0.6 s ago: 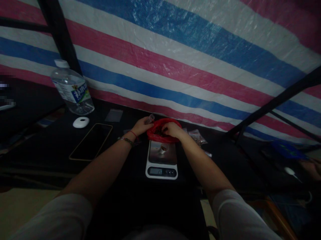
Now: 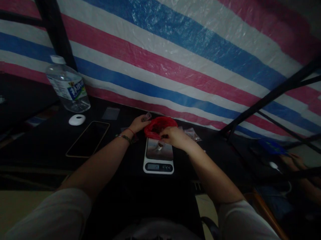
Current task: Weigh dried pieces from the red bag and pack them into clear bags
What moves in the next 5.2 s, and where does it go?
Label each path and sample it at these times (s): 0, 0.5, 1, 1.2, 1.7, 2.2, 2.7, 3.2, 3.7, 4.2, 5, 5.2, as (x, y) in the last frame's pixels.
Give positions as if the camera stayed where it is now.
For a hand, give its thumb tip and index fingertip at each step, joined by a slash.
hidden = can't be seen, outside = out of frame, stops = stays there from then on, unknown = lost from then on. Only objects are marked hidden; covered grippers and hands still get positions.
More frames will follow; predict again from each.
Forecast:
small clear zip bag: (147, 117) (147, 116) (147, 116) (147, 116) (148, 116) (148, 117) (147, 116) (145, 115) (146, 116) (146, 116) (139, 113) (134, 112)
left hand: (151, 122)/(150, 119) (151, 122)/(150, 120) (151, 122)/(150, 119) (150, 122)/(150, 119) (151, 122)/(150, 120) (151, 122)/(150, 119) (150, 121)/(149, 120) (149, 121)/(148, 119) (149, 121)/(148, 119) (149, 121)/(148, 119) (146, 117)/(142, 112) (142, 114)/(138, 110)
right hand: (163, 139)/(159, 140) (161, 145)/(159, 145) (161, 146)/(157, 144) (160, 145)/(157, 142) (161, 142)/(158, 141) (164, 134)/(161, 133) (164, 123)/(161, 122) (170, 141)/(167, 141) (166, 138)/(164, 138) (164, 142)/(162, 144) (163, 149)/(159, 137) (162, 148)/(158, 140)

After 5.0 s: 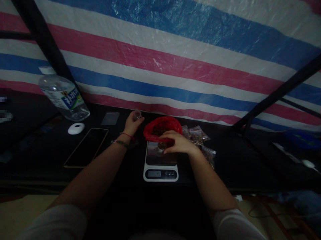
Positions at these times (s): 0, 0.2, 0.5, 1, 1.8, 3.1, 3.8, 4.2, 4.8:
small clear cup: (161, 147) (162, 145) (168, 132) (169, 132) (170, 128) (162, 145) (162, 145) hidden hidden
small clear zip bag: (136, 115) (131, 115) (141, 120) (159, 134) (158, 131) (147, 135) (160, 129) (170, 144) (179, 161)
pinch of brown dried pieces: (161, 145) (162, 143) (168, 132) (167, 132) (158, 131) (148, 136) (161, 132) (169, 146) (177, 163)
left hand: (144, 119)/(140, 114) (140, 116)/(136, 113) (152, 126)/(147, 113) (168, 141)/(166, 133) (166, 136)/(165, 127) (147, 127)/(157, 133) (161, 128)/(162, 122) (167, 134)/(166, 134) (176, 154)/(174, 152)
right hand: (164, 153)/(159, 140) (162, 152)/(158, 143) (167, 138)/(165, 127) (167, 139)/(171, 130) (169, 134)/(170, 122) (153, 134)/(152, 130) (166, 124)/(164, 121) (177, 136)/(176, 136) (186, 153)/(185, 155)

